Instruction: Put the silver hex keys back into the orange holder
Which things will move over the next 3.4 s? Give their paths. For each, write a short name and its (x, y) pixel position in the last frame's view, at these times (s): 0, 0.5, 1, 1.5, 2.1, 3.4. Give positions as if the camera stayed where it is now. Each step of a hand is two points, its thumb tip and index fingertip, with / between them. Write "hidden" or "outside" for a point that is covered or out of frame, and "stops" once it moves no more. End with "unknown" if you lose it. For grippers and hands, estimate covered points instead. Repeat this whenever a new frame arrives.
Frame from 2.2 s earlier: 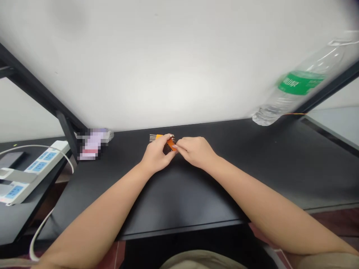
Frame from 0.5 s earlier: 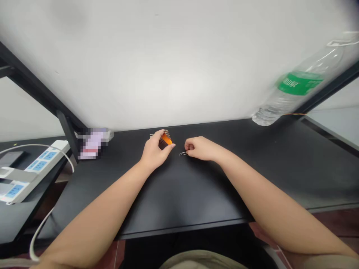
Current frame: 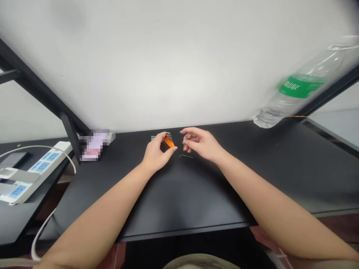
small silver hex key: (185, 142) (178, 142) (180, 145) (177, 146) hidden hidden
tiny silver hex key: (186, 156) (186, 156) (186, 156) (186, 156) (183, 155) (178, 145)
right hand: (184, 143)/(181, 136) (184, 139)/(181, 142) (182, 140)/(180, 142) (181, 140)/(175, 137) (185, 153)/(181, 150) (181, 143)/(179, 143)

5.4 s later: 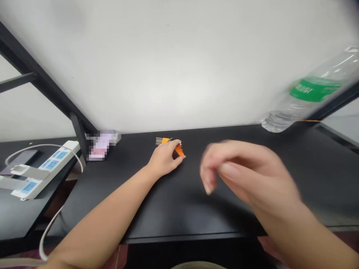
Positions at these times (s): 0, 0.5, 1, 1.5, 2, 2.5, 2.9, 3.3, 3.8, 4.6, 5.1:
bunch of large silver hex keys: hidden hidden hidden (181, 149) (186, 152) (196, 150) (197, 149) (196, 148) (196, 148) (194, 145) (194, 145)
left hand: (182, 155)/(182, 142) (184, 159)/(182, 144) (183, 157)/(183, 144) (183, 158)/(183, 149) (184, 161)/(184, 154) (185, 162)/(185, 155) (184, 160)/(185, 155) (184, 161)/(185, 155) (184, 161)/(184, 156) (185, 160)/(182, 161) (184, 161)/(181, 161)

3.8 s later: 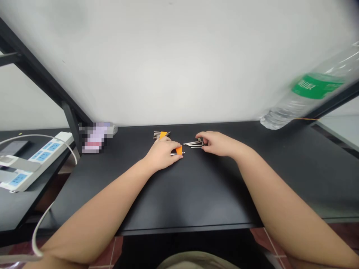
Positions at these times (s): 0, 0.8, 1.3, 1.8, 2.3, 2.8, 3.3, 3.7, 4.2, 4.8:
bunch of thin silver hex keys: hidden hidden hidden (183, 154) (184, 154) (191, 153) (192, 152) (201, 148) (201, 146) (202, 143)
right hand: (205, 148)/(197, 141) (185, 155)/(183, 158) (185, 155)/(182, 159) (189, 153)/(189, 159) (191, 153)/(191, 159) (199, 152)/(202, 158) (202, 152)/(203, 156) (209, 145)/(208, 147) (209, 144)/(206, 142) (211, 144)/(208, 145)

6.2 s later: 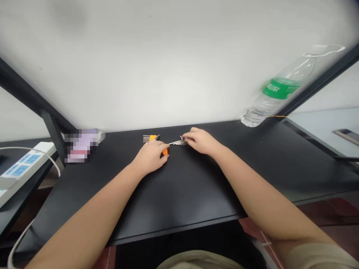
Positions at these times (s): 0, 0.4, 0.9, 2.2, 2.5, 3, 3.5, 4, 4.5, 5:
orange hex key holder: (165, 151) (163, 150) (164, 151) (166, 152) (167, 150) (167, 146) (167, 145) (167, 145) (168, 147) (176, 148)
bunch of large silver hex keys: (178, 142) (176, 141) (190, 141) (182, 145) (181, 146) hidden hidden hidden hidden hidden
left hand: (168, 155)/(171, 149) (165, 154)/(168, 148) (165, 154)/(168, 148) (169, 157)/(171, 148) (169, 156)/(170, 147) (169, 152)/(166, 141) (169, 152)/(166, 141) (168, 151)/(166, 140) (170, 154)/(170, 142) (175, 158)/(174, 142)
right hand: (187, 140)/(182, 138) (185, 145)/(176, 141) (195, 140)/(189, 138) (186, 149)/(187, 150) (187, 151)/(187, 151) (179, 137)/(180, 136) (179, 136)/(183, 141) (179, 137)/(184, 142) (177, 139)/(185, 144) (171, 144)/(176, 151)

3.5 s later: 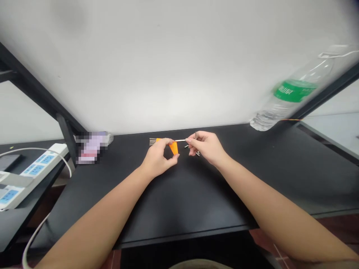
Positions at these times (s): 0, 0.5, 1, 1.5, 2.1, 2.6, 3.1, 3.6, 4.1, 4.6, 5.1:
orange hex key holder: (174, 148) (174, 148) (175, 150) (183, 151) (175, 147) (171, 147) (174, 149) (175, 151) (176, 153) stops
largest silver hex key: (182, 140) (182, 142) (182, 144) (185, 144) (176, 136) (170, 137) (174, 139) (176, 140) (178, 142) (178, 143) hidden
long silver hex key: hidden hidden hidden hidden hidden (183, 161) (186, 143) (186, 144) (187, 147) (186, 145) (180, 146)
left hand: (176, 155)/(173, 144) (175, 154)/(173, 143) (177, 157)/(178, 145) (182, 161)/(182, 145) (177, 156)/(176, 142) (174, 156)/(174, 143) (176, 158)/(177, 145) (177, 159)/(178, 146) (178, 161)/(179, 148) (179, 162)/(180, 151) (178, 162)/(181, 153)
right hand: (187, 139)/(190, 144) (186, 141)/(191, 146) (185, 142)/(192, 147) (178, 147)/(183, 154) (191, 150)/(186, 149) (190, 155)/(187, 153) (193, 137)/(189, 135) (192, 139)/(189, 138) (192, 142)/(188, 141) (191, 140)/(188, 139) (181, 148)/(179, 146)

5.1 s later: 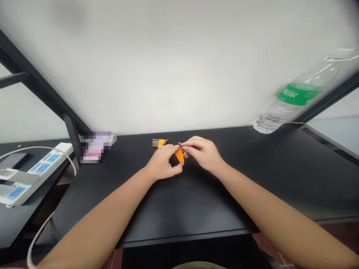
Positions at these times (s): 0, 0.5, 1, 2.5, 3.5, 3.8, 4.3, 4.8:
orange hex key holder: (179, 155) (180, 156) (177, 153) (175, 151) (177, 153) (177, 153) (177, 153) (174, 149)
left hand: (181, 163)/(184, 154) (182, 163)/(183, 156) (183, 160)/(179, 155) (181, 158)/(175, 152) (181, 158)/(178, 154) (181, 158)/(175, 157) (182, 160)/(176, 157) (180, 154)/(174, 152)
right hand: (184, 148)/(181, 147) (180, 150)/(180, 147) (199, 148)/(196, 146) (188, 141)/(189, 138) (184, 146)/(184, 151) (202, 145)/(200, 147) (202, 154)/(201, 154) (190, 143)/(189, 141)

